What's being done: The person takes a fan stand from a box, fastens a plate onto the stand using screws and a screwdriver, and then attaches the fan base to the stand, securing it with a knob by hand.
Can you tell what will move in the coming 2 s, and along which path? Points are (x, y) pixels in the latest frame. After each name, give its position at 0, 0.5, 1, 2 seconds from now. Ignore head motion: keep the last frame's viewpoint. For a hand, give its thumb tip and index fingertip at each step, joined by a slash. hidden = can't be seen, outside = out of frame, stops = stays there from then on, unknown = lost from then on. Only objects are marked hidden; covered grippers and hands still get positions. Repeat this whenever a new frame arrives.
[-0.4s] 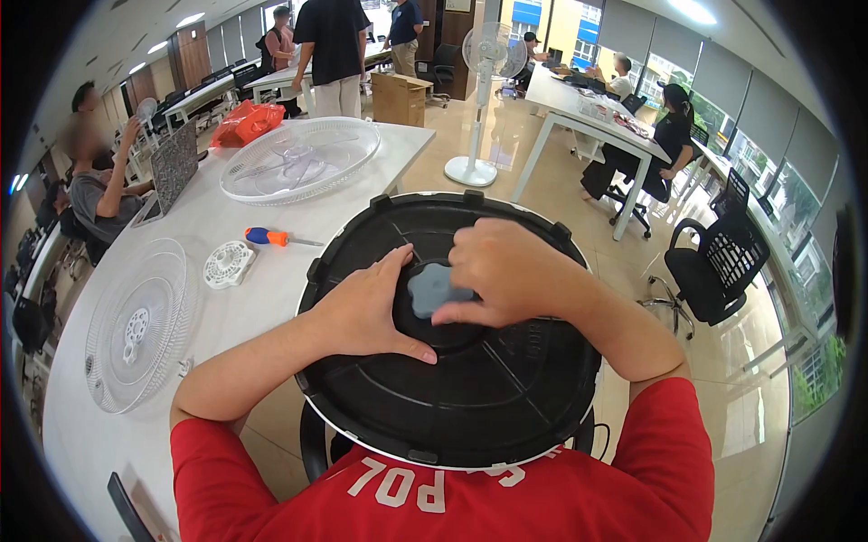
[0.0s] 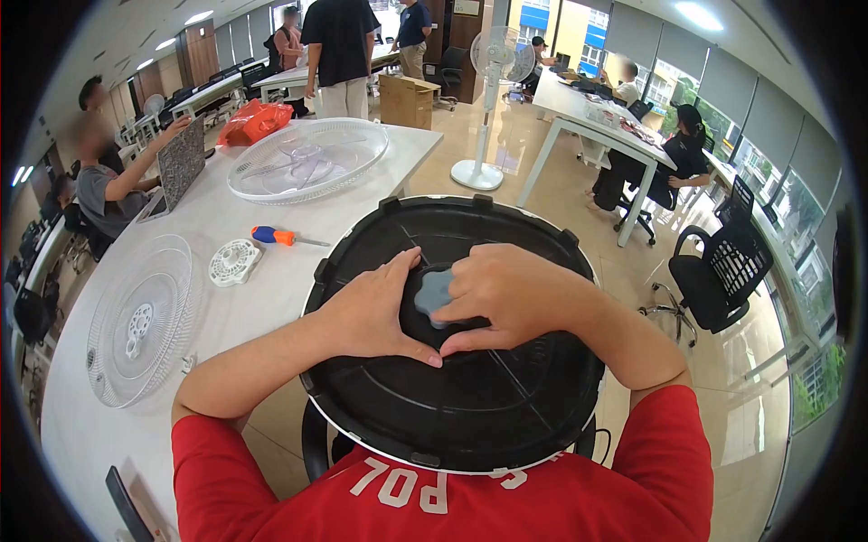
right hand: (451, 348)/(473, 313) (457, 329)/(461, 299) (451, 336)/(452, 304) (458, 345)/(457, 306)

